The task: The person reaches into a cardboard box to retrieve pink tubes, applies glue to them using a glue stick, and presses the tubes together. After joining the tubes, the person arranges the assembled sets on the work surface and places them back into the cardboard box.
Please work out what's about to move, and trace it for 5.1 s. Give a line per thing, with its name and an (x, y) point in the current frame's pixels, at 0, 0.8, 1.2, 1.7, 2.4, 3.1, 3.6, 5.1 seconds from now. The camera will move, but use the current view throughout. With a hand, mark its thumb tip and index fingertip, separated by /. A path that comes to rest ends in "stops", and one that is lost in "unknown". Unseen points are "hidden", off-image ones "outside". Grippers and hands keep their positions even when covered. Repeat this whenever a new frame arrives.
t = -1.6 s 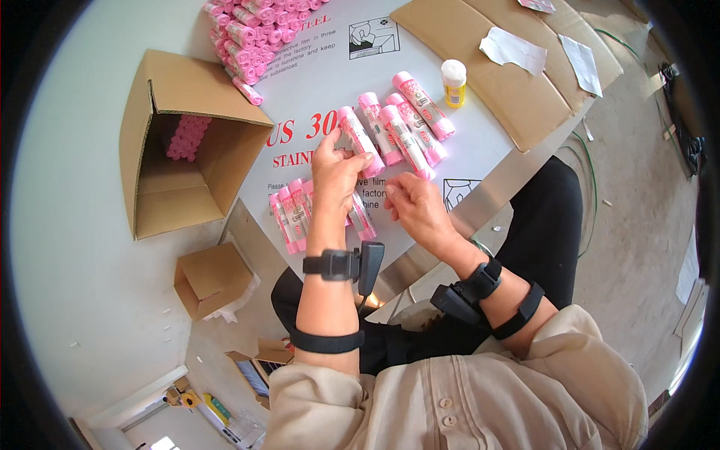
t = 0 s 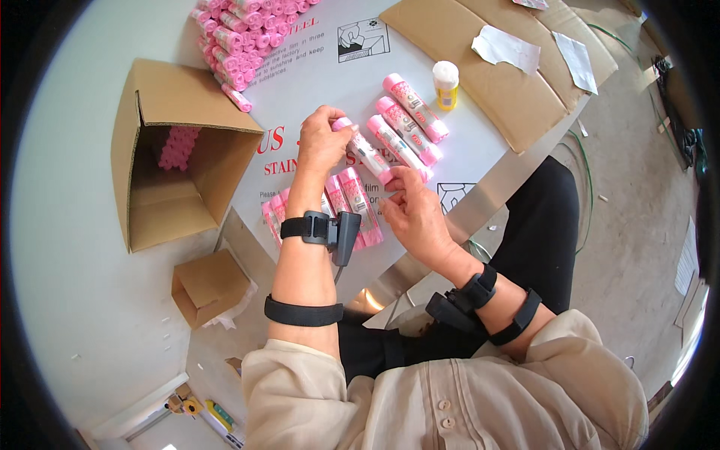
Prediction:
pink tube with label: (362, 150) (374, 197) (380, 202) stops
pink tube with label: (399, 147) (386, 171) (383, 163) (392, 156) (399, 188) stops
pink tube with label: (408, 130) (408, 130) (408, 130) (408, 130) (408, 130) (392, 145) (375, 152) (362, 179)
left hand: (354, 124)/(344, 114) (354, 153)/(354, 147) (356, 156)/(355, 136) (367, 129)/(365, 115) (370, 139)/(362, 109) (354, 118)/(363, 100) (364, 132)/(347, 105) (370, 140)/(348, 119)
right hand: (385, 203)/(392, 176) (406, 191)/(420, 183) (405, 186)/(413, 180) (410, 180)/(400, 186) (420, 171)/(445, 156) (417, 168)/(417, 170) (400, 172)/(402, 184) (383, 207)/(374, 211)

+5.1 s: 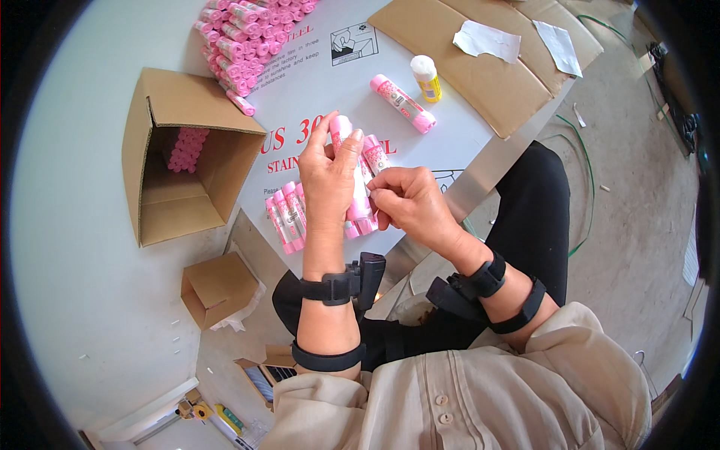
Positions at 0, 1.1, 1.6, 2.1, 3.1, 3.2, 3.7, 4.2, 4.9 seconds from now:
yellow glue stick: (426, 79) (426, 79) (426, 79) (420, 75) (401, 187) (393, 190) (393, 200) (418, 170) (389, 175)
pink tube with label: (351, 166) (346, 173) (341, 174) (334, 173) (332, 174) (333, 174) (340, 174) (332, 172) (344, 175)
left hand: (358, 133)/(340, 115) (340, 132)/(341, 135) (334, 132)/(337, 138) (321, 132)/(329, 137) (318, 131)/(322, 125) (320, 132)/(324, 125) (330, 130)/(328, 121) (314, 129)/(324, 123) (321, 128)/(333, 107)
right hand: (372, 193)/(365, 197) (366, 185)/(363, 201) (400, 146)/(398, 146) (416, 92)/(426, 68) (422, 204)/(410, 169) (417, 210)/(404, 170) (423, 217)/(407, 183) (415, 200)/(428, 184) (364, 186)/(366, 176)

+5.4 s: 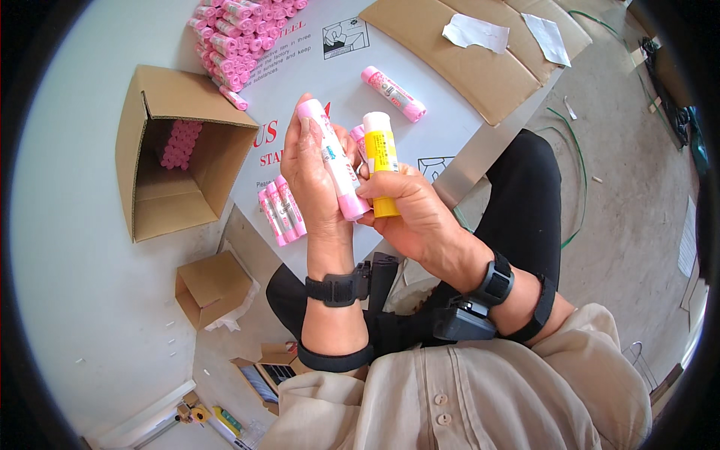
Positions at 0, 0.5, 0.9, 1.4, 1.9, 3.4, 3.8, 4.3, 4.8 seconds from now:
yellow glue stick: (381, 163) (385, 161) (386, 163) (384, 164) (392, 171) (436, 108) (439, 109) (437, 113) (444, 128)
pink tube with label: (333, 160) (331, 160) (324, 163) (330, 163) (329, 163) (373, 166) (375, 167) (374, 168) (365, 159)
left hand: (306, 117)/(318, 96) (307, 121)/(317, 91) (288, 125)/(311, 91) (294, 127)/(314, 92) (285, 132)/(311, 90) (376, 134)/(362, 96) (380, 135)/(366, 96) (359, 131)/(359, 100) (336, 124)/(349, 100)
right hand: (359, 185)/(361, 164) (358, 189)/(358, 166) (356, 188)/(357, 170) (353, 194)/(356, 172) (360, 209)/(364, 183) (391, 132)/(405, 122) (396, 134)/(408, 123) (394, 136)/(406, 128) (409, 147)/(420, 139)

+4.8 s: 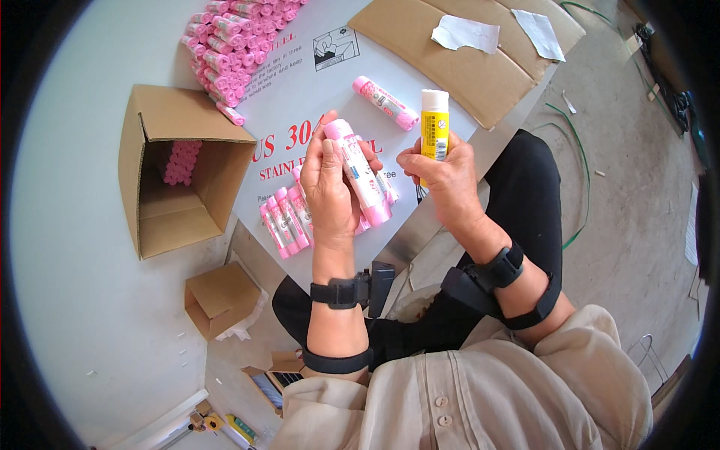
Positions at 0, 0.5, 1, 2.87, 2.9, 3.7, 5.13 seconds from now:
yellow glue stick: (434, 137) (414, 150) (428, 137) (433, 132) (433, 132) (434, 133) (394, 176)
pink tube with label: (358, 172) (354, 167) (365, 174) (384, 183) (384, 183) (385, 184) (347, 186)
left hand: (327, 139)/(339, 114) (321, 139)/(332, 122) (353, 139)/(349, 116) (392, 149)/(385, 123) (392, 149)/(384, 123) (393, 150)/(387, 125) (344, 150)/(341, 124)
right hand: (402, 157)/(413, 148) (387, 169)/(398, 164) (395, 157)/(403, 149) (402, 150)/(411, 140) (403, 150)/(411, 141) (403, 151)/(412, 141) (401, 193)/(403, 171)

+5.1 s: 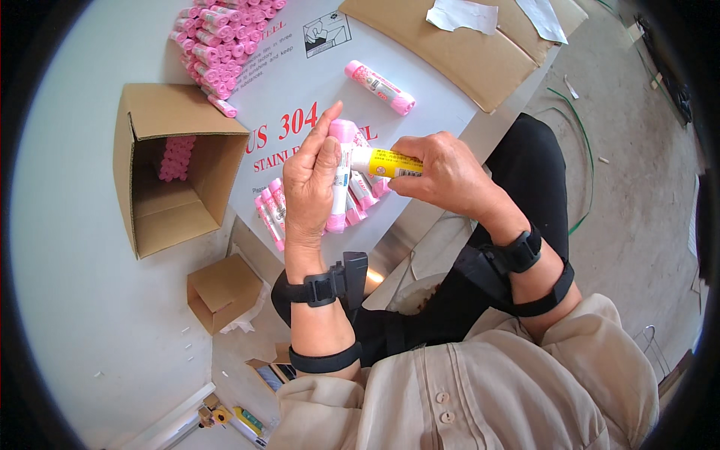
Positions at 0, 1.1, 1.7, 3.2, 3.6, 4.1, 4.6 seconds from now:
yellow glue stick: (389, 163) (415, 128) (418, 126) (393, 159) stops
pink tube with label: (340, 175) (365, 181) (368, 180) (345, 173) (338, 170) stops
left hand: (335, 138)/(332, 111) (350, 138)/(359, 112) (351, 135)/(365, 112) (307, 143)/(324, 122) (298, 141)/(323, 133) (304, 137)/(326, 117) (297, 139)/(328, 128)
right hand: (397, 181)/(399, 158) (379, 150)/(390, 141) (382, 144)/(393, 138) (368, 192)/(371, 175) (372, 188)/(370, 174) (370, 189)/(365, 177) (372, 184)/(371, 171)

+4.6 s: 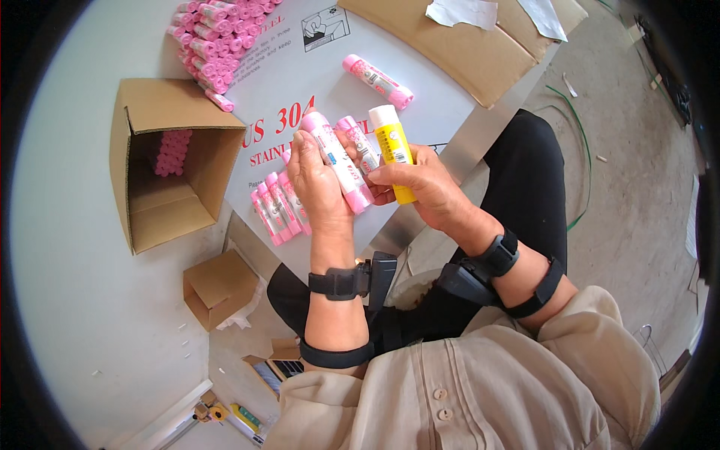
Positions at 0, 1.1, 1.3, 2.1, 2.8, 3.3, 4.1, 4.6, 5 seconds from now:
yellow glue stick: (393, 152) (397, 146) (426, 116) (414, 83) (422, 94) (414, 95) (412, 99) (416, 111) (409, 61)
pink tube with label: (336, 163) (334, 165) (305, 152) (305, 115) stops
pink tube with label: (378, 81) (378, 81) (378, 81) (375, 81) (352, 96) (349, 97) (347, 99) (384, 113) (382, 113)
left hand: (295, 132)/(327, 121) (292, 137)/(311, 122) (267, 127)/(282, 120) (288, 94)/(274, 95) (350, 107)/(333, 83) (344, 107)/(339, 83) (340, 103)/(337, 82) (281, 98)/(263, 86) (212, 36)/(195, 47)
right hand: (371, 177)/(370, 165) (369, 171)/(372, 160) (396, 139)/(407, 133) (400, 104)/(422, 95) (385, 116)/(397, 107) (375, 128)/(386, 112) (378, 126)/(389, 112) (400, 140)/(422, 124) (381, 84)/(403, 84)

